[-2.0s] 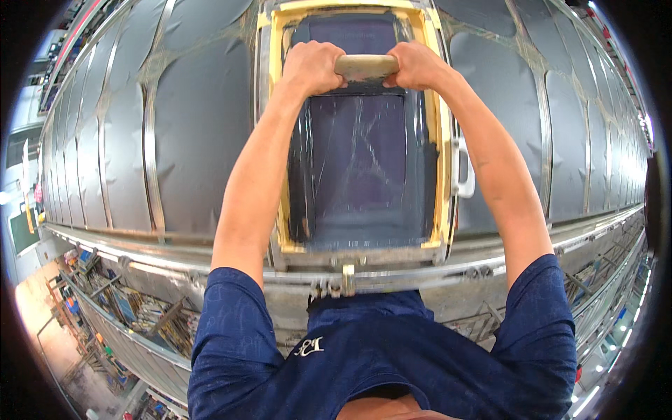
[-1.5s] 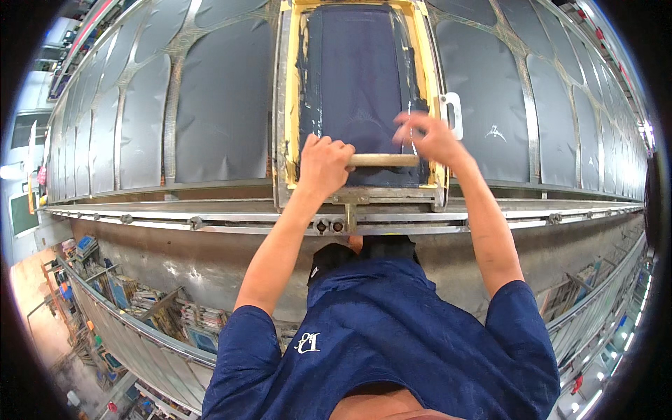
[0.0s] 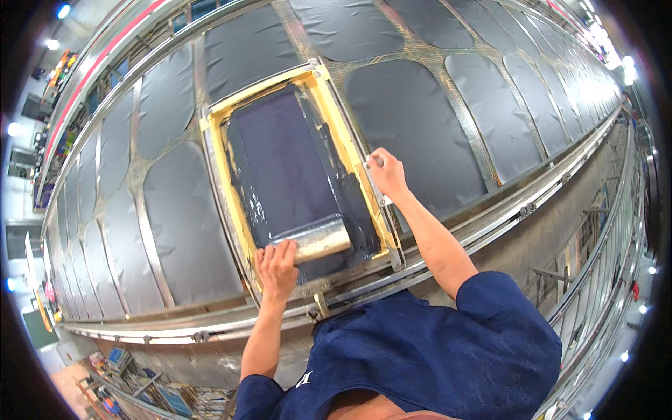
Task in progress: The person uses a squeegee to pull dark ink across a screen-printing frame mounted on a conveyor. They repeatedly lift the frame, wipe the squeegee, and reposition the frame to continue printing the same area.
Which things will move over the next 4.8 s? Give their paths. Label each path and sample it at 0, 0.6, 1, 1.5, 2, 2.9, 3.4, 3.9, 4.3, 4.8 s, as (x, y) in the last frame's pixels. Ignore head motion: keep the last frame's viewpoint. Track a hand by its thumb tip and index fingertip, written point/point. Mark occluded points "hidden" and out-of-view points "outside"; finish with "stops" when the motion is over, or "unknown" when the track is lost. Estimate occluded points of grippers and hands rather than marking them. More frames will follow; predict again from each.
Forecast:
wooden squeegee: (311, 241) (252, 87) (260, 96) (308, 251) (280, 157) (292, 159) (328, 249) (293, 257) (218, 296) (201, 266)
yellow-edged screen-printing frame: (297, 178) (298, 182) (298, 182) (298, 182) (298, 182) (298, 182) (298, 182) (263, 179) (198, 215) (205, 217)
left hand: (284, 255)/(291, 242) (244, 102)/(241, 91) (250, 113)/(249, 102) (297, 256)/(295, 247) (266, 168)/(264, 161) (275, 174)/(271, 166) (301, 258)/(303, 252) (270, 272)/(271, 268) (205, 304)/(205, 300) (187, 271)/(188, 265)
right hand: (368, 157)/(371, 159) (274, 90)/(274, 78) (283, 104)/(283, 93) (335, 245)/(337, 242) (304, 158)/(305, 150) (310, 159)/(311, 150) (365, 160)/(370, 149) (340, 147)/(347, 150) (251, 184)/(259, 186) (257, 197)/(262, 196)

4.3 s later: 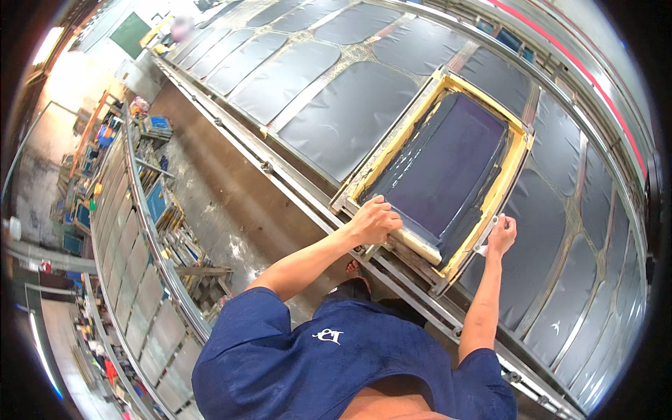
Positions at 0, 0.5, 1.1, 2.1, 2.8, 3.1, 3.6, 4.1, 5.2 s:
wooden squeegee: (410, 240) (426, 208) (490, 112) (421, 228) (489, 114) (486, 116) (428, 207) (417, 231) (306, 158)
yellow-edged screen-printing frame: (441, 173) (442, 180) (443, 180) (443, 180) (443, 180) (443, 180) (443, 180) (441, 184) (360, 125)
left hand: (386, 229)/(393, 227) (406, 192)/(416, 193) (475, 113)/(479, 106) (397, 216)/(400, 215) (475, 112)/(479, 104) (473, 116)/(476, 107) (414, 198)/(416, 191) (395, 218)/(399, 216) (289, 149)/(299, 144)
right hand: (503, 215)/(501, 221) (498, 227)/(498, 229) (499, 127)/(504, 122) (423, 238)/(434, 237) (494, 129)/(500, 125) (492, 132)/(499, 131) (435, 222)/(445, 219) (505, 224)/(505, 232) (414, 150)/(415, 156)

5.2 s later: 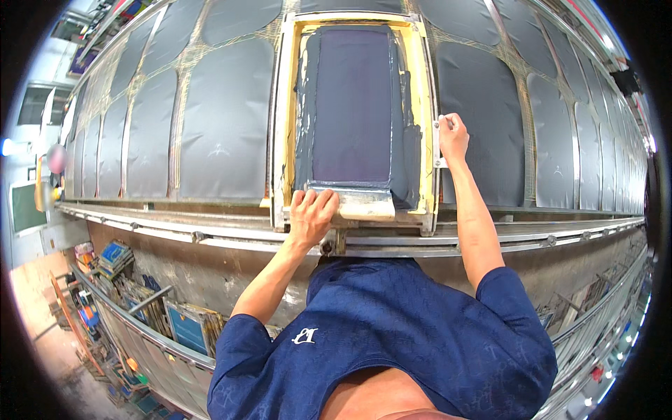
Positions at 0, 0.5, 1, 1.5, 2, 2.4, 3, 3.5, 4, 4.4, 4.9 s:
wooden squeegee: (355, 205) (361, 35) (358, 27) (368, 182) (360, 39) (357, 14) (364, 141) (367, 189) (274, 182) (221, 207) (224, 127)
yellow-edged screen-printing frame: (354, 115) (357, 119) (357, 119) (357, 119) (357, 119) (357, 119) (357, 119) (358, 116) (279, 112) (235, 121) (244, 124)
left hand: (322, 206)/(334, 195) (336, 41)/(337, 32) (340, 38)/(339, 25) (343, 181)/(342, 178) (339, 49)/(334, 38) (341, 23)/(339, 12) (341, 149)/(338, 140) (337, 190)/(337, 184) (251, 187)/(251, 179) (201, 209)/(205, 202) (203, 136)/(207, 123)
right hand: (443, 117)/(444, 121) (389, 38)/(392, 23) (373, 40)/(378, 31) (381, 188)/(391, 176) (373, 51)/(380, 41) (373, 26)/(379, 18) (379, 154)/(387, 142) (445, 111)/(450, 117) (363, 101)/(370, 106) (301, 103)/(308, 109) (296, 109)/(306, 113)

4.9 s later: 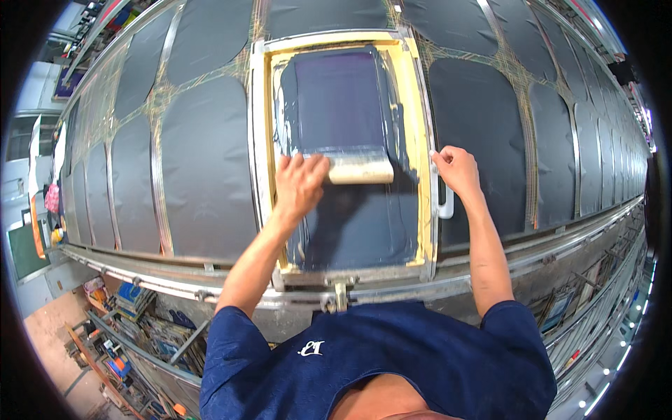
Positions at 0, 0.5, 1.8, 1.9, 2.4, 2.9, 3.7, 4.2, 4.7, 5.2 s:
wooden squeegee: (350, 167) (340, 35) (344, 71) (339, 46) (343, 59) (361, 233) (304, 246) (215, 262) (206, 179) (206, 64)
yellow-edged screen-printing frame: (344, 155) (347, 156) (347, 156) (347, 156) (347, 156) (347, 156) (299, 149) (223, 165) (233, 167) (233, 167)
left hand: (314, 177)/(325, 161) (321, 50)/(319, 35) (322, 86)/(318, 72) (321, 62)/(318, 47) (321, 75)/(320, 57) (336, 238)/(332, 231) (272, 248)/(275, 242) (195, 267)/(199, 262) (182, 183)/(188, 175) (193, 81)/(195, 66)
right hand: (433, 149)/(440, 154) (360, 48)/(365, 35) (364, 83)/(368, 69) (361, 60)/(363, 46) (362, 74)/(365, 61) (375, 240)/(383, 224) (396, 145)/(402, 144) (281, 158)/(288, 159) (273, 152)/(282, 145) (218, 72)/(225, 57)

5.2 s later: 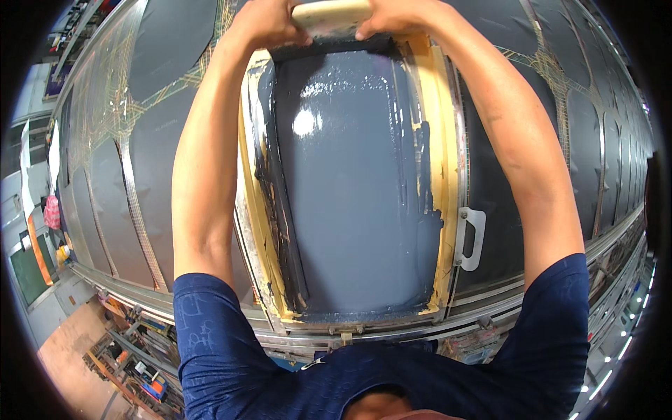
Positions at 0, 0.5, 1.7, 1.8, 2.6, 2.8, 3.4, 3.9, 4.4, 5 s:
wooden squeegee: (332, 18) (367, 181) (337, 25) (336, 27) (370, 293) (374, 300) (271, 297) (215, 309) (172, 181) (150, 81)
yellow-edged screen-printing frame: (352, 173) (352, 173) (352, 173) (352, 173) (352, 173) (348, 176) (255, 179) (201, 192) (208, 200) (208, 200)
left hand: (301, 42)/(299, 19) (331, 193)/(330, 179) (307, 33)/(290, 16) (306, 35)/(291, 17) (338, 296)/(338, 297) (339, 299)/(342, 297) (247, 301)/(248, 295) (199, 313)/(198, 308) (151, 195)/(150, 181) (145, 98)/(145, 85)
right hand: (366, 36)/(368, 17) (390, 197)/(395, 178) (367, 31)/(370, 11) (367, 34)/(371, 14) (392, 291)/(404, 269) (476, 187)/(487, 178) (373, 195)/(379, 187) (265, 205)/(273, 200) (201, 192)/(212, 169) (171, 87)/(170, 68)

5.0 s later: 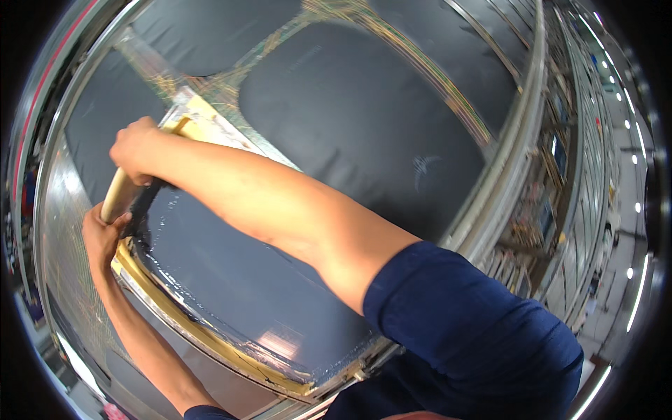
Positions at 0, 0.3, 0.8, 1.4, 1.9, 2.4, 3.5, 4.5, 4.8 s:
wooden squeegee: (122, 194) (157, 235) (327, 355) (150, 195) (151, 188) (334, 330) (248, 397) (145, 339) (97, 292)
yellow-edged screen-printing frame: (247, 262) (247, 262) (247, 262) (247, 262) (247, 262) (247, 262) (188, 332) (200, 337) (200, 337)
left hand: (127, 217)/(118, 206) (163, 257)/(150, 245) (319, 365)/(314, 360) (153, 229)/(136, 212) (152, 219)/(133, 208) (311, 348)/(310, 346) (241, 404)/(237, 401) (143, 351)/(138, 348) (106, 310)/(94, 298)
right hand: (148, 183)/(136, 168) (190, 224)/(175, 208) (350, 332)/(351, 332) (182, 189)/(169, 170) (179, 175)/(171, 152) (352, 318)/(350, 309) (224, 303)/(233, 292) (159, 341)/(146, 313) (107, 295)/(95, 273)

